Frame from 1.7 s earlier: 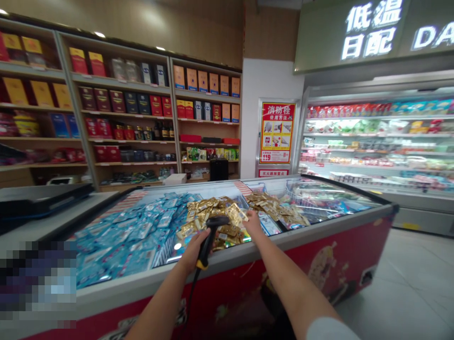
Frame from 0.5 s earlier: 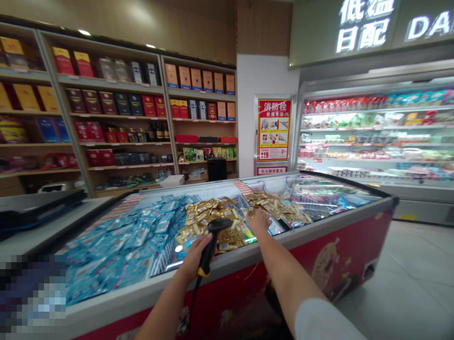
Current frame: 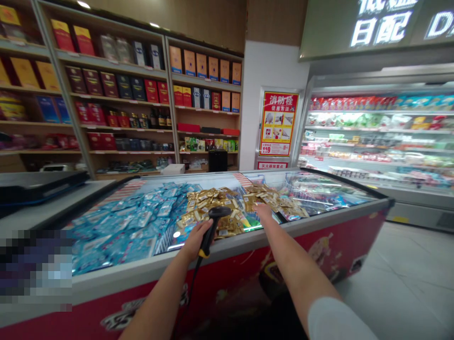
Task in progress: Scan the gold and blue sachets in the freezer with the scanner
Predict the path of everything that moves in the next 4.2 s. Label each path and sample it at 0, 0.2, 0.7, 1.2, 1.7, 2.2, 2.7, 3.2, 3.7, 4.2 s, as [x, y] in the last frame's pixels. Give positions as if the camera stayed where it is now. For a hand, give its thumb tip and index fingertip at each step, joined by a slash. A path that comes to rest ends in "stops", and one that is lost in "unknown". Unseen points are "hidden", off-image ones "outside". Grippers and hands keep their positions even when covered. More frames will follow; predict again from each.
gold sachet: hidden [243, 202] [239, 208] [232, 215] hidden hidden hidden hidden hidden hidden
gold sachet: hidden hidden hidden hidden hidden [260, 204] [246, 206] [238, 210] hidden hidden
left hand: [213, 220]/[218, 226] [212, 220]/[218, 225] [212, 220]/[218, 226] [213, 220]/[217, 226] [214, 220]/[219, 226] [212, 221]/[218, 227] [211, 219]/[218, 225] [212, 221]/[217, 225] [217, 223]/[221, 229] [213, 213]/[219, 216]

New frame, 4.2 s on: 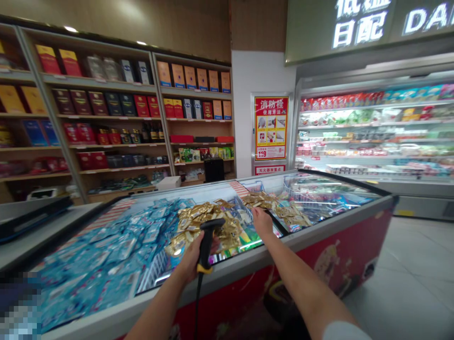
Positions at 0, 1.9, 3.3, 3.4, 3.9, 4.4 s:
black and yellow barcode scanner: [207, 242] [204, 249] stops
gold sachet: hidden hidden hidden hidden [261, 214] [248, 213]
left hand: [205, 234]/[213, 237] [204, 241]/[212, 248] stops

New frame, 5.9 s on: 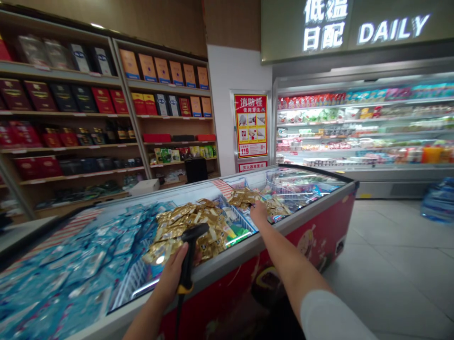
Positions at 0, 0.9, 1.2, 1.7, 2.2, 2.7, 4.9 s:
black and yellow barcode scanner: [190, 253] [189, 255] [180, 255] [168, 257] [167, 242] [178, 247] [186, 253]
gold sachet: hidden [271, 204] [236, 213] [201, 243] [200, 225] [206, 231] [210, 229]
left hand: [189, 244]/[194, 249] [188, 246]/[194, 248] [178, 248]/[186, 250] [165, 248]/[176, 252] [163, 236]/[172, 236] [174, 241]/[186, 242] [186, 246]/[189, 245]
right hand: [252, 207]/[252, 204] [274, 197]/[275, 196] [238, 213]/[240, 211] [204, 247]/[205, 243] [202, 225]/[202, 226] [212, 231]/[211, 232] [223, 228]/[221, 225]

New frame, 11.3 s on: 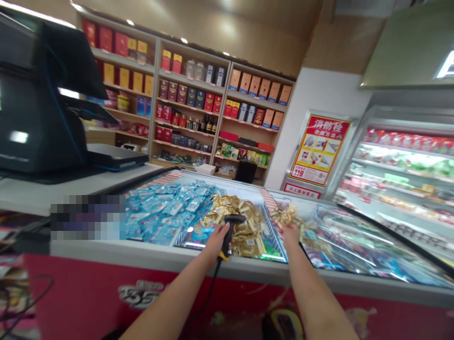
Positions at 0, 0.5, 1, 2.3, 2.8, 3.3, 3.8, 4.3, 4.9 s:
black and yellow barcode scanner: [228, 232] [230, 232] [231, 233] [232, 239] [232, 241] [234, 240] [233, 238] [235, 237] [230, 223]
left hand: [231, 223]/[232, 230] [233, 224]/[233, 229] [234, 225]/[235, 230] [235, 230]/[233, 234] [235, 231]/[232, 234] [234, 233]/[232, 233] [238, 232]/[237, 232] [240, 230]/[239, 232] [230, 219]/[236, 223]

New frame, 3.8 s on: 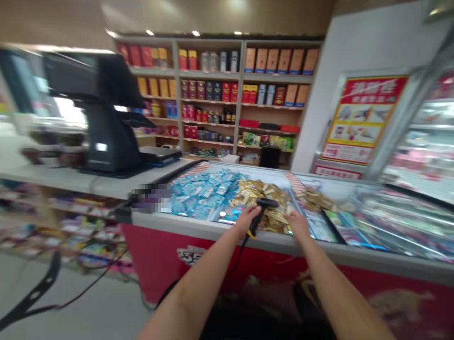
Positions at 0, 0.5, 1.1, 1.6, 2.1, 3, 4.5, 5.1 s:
black and yellow barcode scanner: [259, 214] [261, 214] [256, 202] [255, 204] [254, 204] [262, 210] [263, 213] [266, 212]
gold sachet: hidden hidden hidden [326, 204] [320, 200] [278, 210] [282, 209] [283, 209]
left hand: [263, 209]/[263, 210] [265, 208]/[264, 210] [255, 199]/[261, 202] [253, 199]/[260, 203] [251, 199]/[259, 201] [262, 204]/[268, 210] [263, 206]/[269, 212] [269, 204]/[270, 209]
right hand: [287, 216]/[288, 221] [286, 214]/[286, 217] [304, 201]/[302, 204] [330, 207]/[332, 211] [325, 198]/[328, 200] [286, 216]/[285, 213] [288, 213]/[288, 210] [289, 213]/[289, 209]

